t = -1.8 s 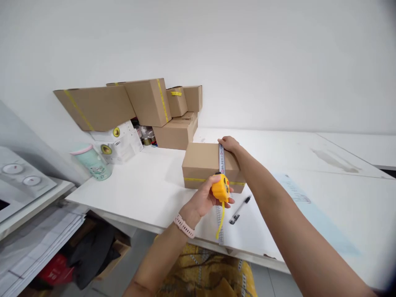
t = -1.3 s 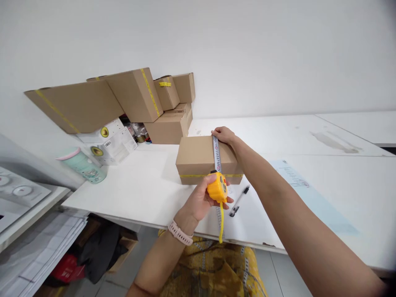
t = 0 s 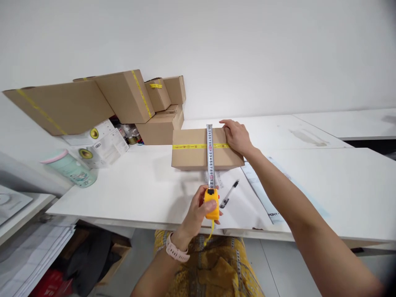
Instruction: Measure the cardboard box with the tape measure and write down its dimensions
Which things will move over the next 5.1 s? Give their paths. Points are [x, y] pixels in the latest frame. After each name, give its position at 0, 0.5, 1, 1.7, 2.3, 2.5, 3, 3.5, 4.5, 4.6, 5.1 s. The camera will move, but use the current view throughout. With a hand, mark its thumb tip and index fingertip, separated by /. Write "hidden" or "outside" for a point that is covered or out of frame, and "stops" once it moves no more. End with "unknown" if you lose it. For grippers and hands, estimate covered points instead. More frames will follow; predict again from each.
small cardboard box with yellow tape: [206, 149] [207, 148] [207, 149] [203, 161] [195, 159] [195, 159] [195, 159] [195, 159] [206, 146] stops
yellow tape measure: [212, 204] [215, 207] [215, 205] [207, 216] [206, 214] [208, 217] [214, 237] [179, 164] [200, 138] [197, 139] [197, 139]
black and clear pen: [230, 194] [230, 194] [230, 194] [230, 194] [230, 194] [230, 194] [230, 194] [211, 188] [232, 183] [231, 185] [247, 182]
left hand: [218, 201]/[215, 191] [221, 205]/[219, 195] [222, 206]/[219, 195] [216, 227]/[208, 204] [215, 226]/[209, 204] [217, 232]/[210, 205] [224, 255]/[207, 208] [187, 175]/[178, 157] [209, 156]/[207, 138] [210, 163]/[211, 150] [217, 223]/[222, 197]
right hand: [228, 129]/[219, 124] [223, 131]/[211, 128] [223, 130]/[211, 128] [218, 147]/[219, 138] [230, 140]/[224, 132] [230, 126]/[222, 126] [234, 198]/[232, 193] [214, 189]/[214, 186] [231, 195]/[227, 191] [235, 196]/[230, 192] [254, 191]/[251, 187]

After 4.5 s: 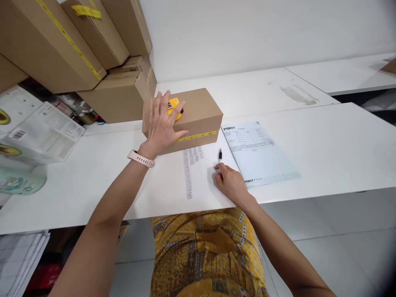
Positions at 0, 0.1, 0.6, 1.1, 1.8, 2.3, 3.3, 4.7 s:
black and clear pen: [220, 161] [220, 164] [239, 162] [210, 150] [222, 157] [223, 152] stops
left hand: [191, 132]/[185, 108] [193, 142]/[192, 125] [207, 206]/[210, 177] [214, 209]/[214, 177] stops
right hand: [220, 174]/[215, 170] [224, 176]/[218, 172] [250, 174]/[245, 169] [219, 140]/[210, 152] [201, 157]/[206, 158] [203, 157]/[212, 161] stops

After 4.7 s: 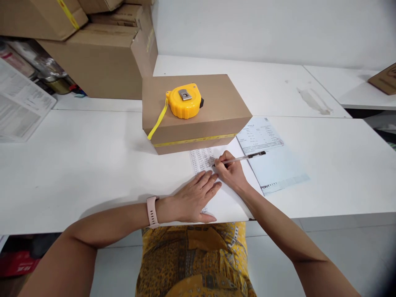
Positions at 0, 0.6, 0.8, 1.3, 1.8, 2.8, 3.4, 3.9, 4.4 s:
yellow tape measure: [185, 101] [185, 101] [185, 101] [185, 101] [185, 101] [185, 101] [185, 101] [185, 100] [221, 169]
black and clear pen: [239, 159] [239, 159] [239, 159] [239, 159] [240, 158] [241, 158] [264, 164] [241, 162] [241, 162]
right hand: [214, 161]/[222, 165] [214, 161]/[222, 165] [214, 161]/[222, 165] [214, 161]/[222, 165] [215, 161]/[222, 165] [216, 161]/[223, 164] [254, 147]/[251, 145] [257, 152]/[251, 142] [258, 161]/[230, 165]

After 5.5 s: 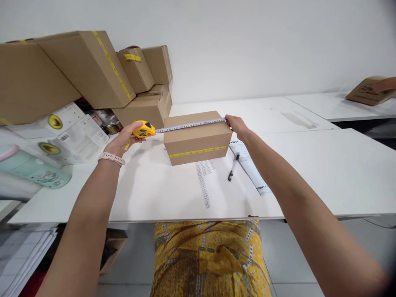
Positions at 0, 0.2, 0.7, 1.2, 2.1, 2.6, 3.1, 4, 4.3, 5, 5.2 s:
small cardboard box with yellow tape: [197, 138] [197, 138] [197, 138] [197, 138] [197, 138] [201, 132] [200, 128] [199, 128] [197, 142] [199, 145] [199, 145]
yellow tape measure: [144, 130] [151, 127] [151, 128] [205, 165] [171, 165] [159, 140] [207, 179] [212, 182] [206, 200] [213, 214] [211, 216]
left hand: [144, 124]/[147, 127] [150, 122]/[153, 125] [151, 123]/[154, 126] [202, 149]/[208, 157] [182, 162]/[172, 153] [164, 133]/[159, 133] [214, 172]/[210, 167] [220, 179]/[212, 170] [215, 204]/[204, 185] [225, 235]/[204, 188] [220, 232]/[194, 188]
right hand: [225, 117]/[226, 122] [219, 120]/[222, 124] [220, 118]/[224, 122] [195, 110]/[198, 114] [225, 101]/[222, 110] [223, 107]/[226, 111] [220, 101]/[214, 104] [212, 105]/[208, 103] [209, 128]/[213, 122] [243, 172]/[232, 172] [228, 192]/[217, 187]

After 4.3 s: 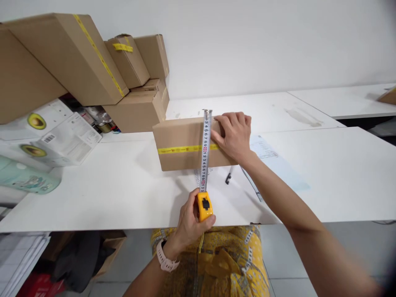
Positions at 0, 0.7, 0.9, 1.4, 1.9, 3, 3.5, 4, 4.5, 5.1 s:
small cardboard box with yellow tape: [194, 144] [197, 150] [197, 150] [197, 150] [199, 131] [194, 130] stops
yellow tape measure: [205, 206] [212, 228] [210, 230] [189, 143] [192, 121] [189, 122] stops
black and clear pen: [230, 175] [230, 175] [230, 175] [230, 178] [240, 160] [222, 154] [231, 164] stops
left hand: [214, 213]/[203, 190] [225, 248]/[202, 195] [220, 247]/[192, 200] [202, 155]/[197, 135] [208, 143]/[201, 119] [207, 191]/[205, 163] stops
right hand: [209, 128]/[213, 122] [248, 185]/[235, 184] [229, 204]/[217, 197] [226, 177]/[229, 179] [242, 175]/[237, 171] [225, 147]/[218, 156] [214, 165]/[220, 169] [216, 166]/[223, 171] stops

